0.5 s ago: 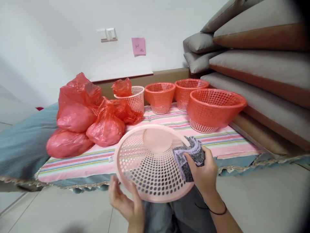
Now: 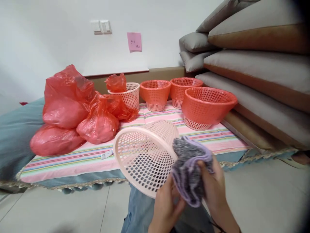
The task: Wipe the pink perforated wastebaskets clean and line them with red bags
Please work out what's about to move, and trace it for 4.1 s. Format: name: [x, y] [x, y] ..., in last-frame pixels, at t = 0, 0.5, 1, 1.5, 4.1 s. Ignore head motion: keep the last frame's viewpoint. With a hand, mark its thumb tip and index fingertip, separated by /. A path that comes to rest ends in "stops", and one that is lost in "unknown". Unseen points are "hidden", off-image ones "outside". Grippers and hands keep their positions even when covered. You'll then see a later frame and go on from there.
pink perforated wastebasket: [149, 155] [160, 152] [148, 145] [146, 143] [164, 148]
gray and purple cleaning cloth: [191, 170] [170, 157] [152, 147] [169, 135] [178, 149]
left hand: [181, 192]/[177, 173] [133, 187]/[136, 178] [136, 165]/[141, 151] [129, 157]/[136, 152] [146, 185]/[149, 173]

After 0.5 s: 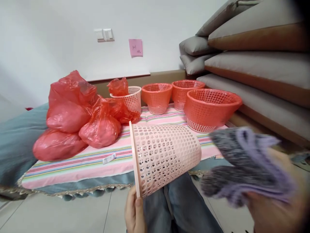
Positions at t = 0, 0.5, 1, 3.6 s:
pink perforated wastebasket: [164, 155] [151, 149] [149, 146] [168, 151]
gray and purple cleaning cloth: [175, 161] [156, 150] [173, 137] [184, 153]
left hand: [137, 194]/[140, 184] [140, 170]/[145, 154] [132, 161]/[139, 155] [150, 191]/[153, 178]

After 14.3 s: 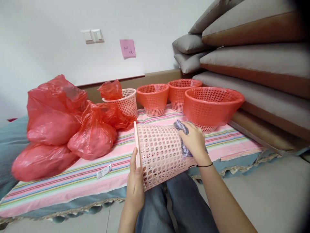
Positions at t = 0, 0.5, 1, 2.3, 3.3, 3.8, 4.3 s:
pink perforated wastebasket: [165, 153] [164, 153] [164, 156] [168, 160] [166, 159] [170, 162] [165, 158]
gray and purple cleaning cloth: [184, 137] [188, 138] [189, 144] [173, 147] [192, 142] [160, 147] [195, 146]
left hand: [138, 165]/[135, 149] [147, 115]/[145, 120] [147, 111]/[144, 120] [137, 123]/[145, 122] [142, 137]/[148, 127] [145, 145]/[146, 134] [154, 161]/[139, 147]
right hand: [181, 130]/[179, 122] [185, 132]/[182, 125] [183, 137]/[179, 128] [171, 145]/[165, 132] [190, 134]/[188, 126] [153, 152]/[146, 136] [197, 139]/[195, 131]

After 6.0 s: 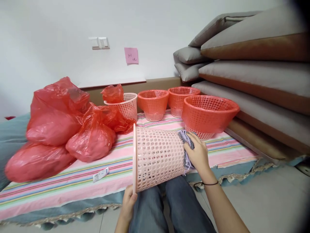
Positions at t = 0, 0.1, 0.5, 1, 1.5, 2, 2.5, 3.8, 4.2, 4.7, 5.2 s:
pink perforated wastebasket: hidden [159, 154] [161, 156] [167, 159] [164, 160] [165, 160] [169, 156] [174, 151] stops
gray and purple cleaning cloth: [187, 148] [186, 147] [187, 149] [157, 155] [192, 150] [174, 154] [182, 154] [182, 148] [173, 151] [199, 148] [169, 151]
right hand: [186, 142]/[184, 133] [186, 143]/[184, 134] [185, 145]/[183, 136] [152, 159]/[150, 144] [187, 146]/[188, 136] [170, 153]/[168, 140] [179, 151]/[177, 139] [178, 148]/[176, 138] [167, 154]/[165, 141] [197, 144]/[197, 135] [167, 155]/[163, 142]

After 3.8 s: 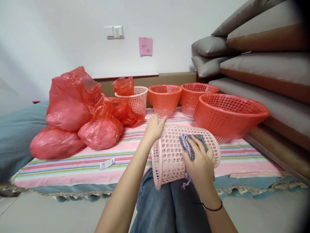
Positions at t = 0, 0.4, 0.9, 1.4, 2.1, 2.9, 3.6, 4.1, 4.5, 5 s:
gray and purple cleaning cloth: [191, 150] [181, 152] [211, 152] [177, 151] [174, 156] [187, 148] [216, 151] [179, 148] [210, 150] [195, 143]
left hand: [164, 116]/[164, 116] [161, 120]/[160, 117] [162, 133]/[162, 122] [156, 151]/[157, 134] [153, 181]/[147, 164] [156, 187]/[160, 178] [162, 143]/[172, 147] [155, 163]/[166, 164] [154, 174]/[165, 172] [153, 178]/[166, 175]
right hand: [187, 149]/[186, 138] [175, 154]/[174, 140] [210, 148]/[211, 138] [174, 156]/[171, 140] [171, 161]/[168, 145] [184, 148]/[183, 135] [213, 146]/[212, 136] [177, 150]/[174, 136] [205, 146]/[204, 134] [193, 138]/[190, 127]

